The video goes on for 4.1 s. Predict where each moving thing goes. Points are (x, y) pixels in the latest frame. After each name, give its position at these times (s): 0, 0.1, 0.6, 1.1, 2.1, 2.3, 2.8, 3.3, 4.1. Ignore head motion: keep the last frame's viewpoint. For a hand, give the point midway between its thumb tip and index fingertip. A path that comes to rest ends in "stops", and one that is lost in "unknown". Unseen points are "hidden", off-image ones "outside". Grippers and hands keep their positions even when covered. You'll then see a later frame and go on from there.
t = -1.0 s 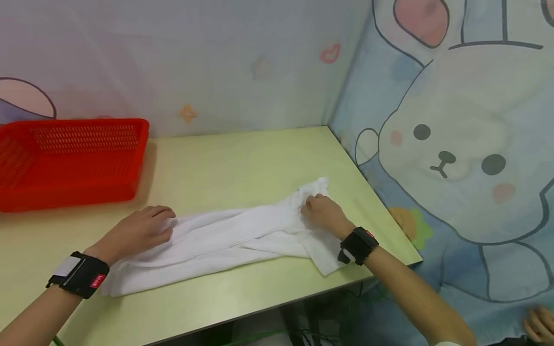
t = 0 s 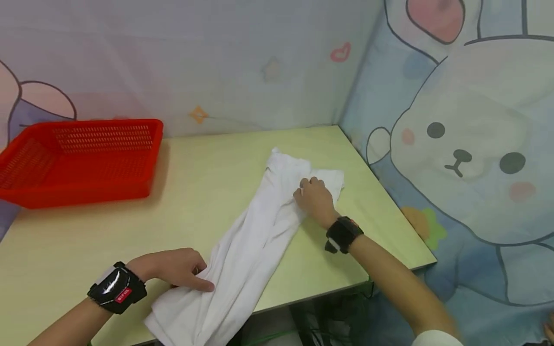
white T-shirt with red print: hidden (252, 242) (255, 233) (256, 234) (254, 226) (256, 230) (258, 230) (257, 231) (261, 192)

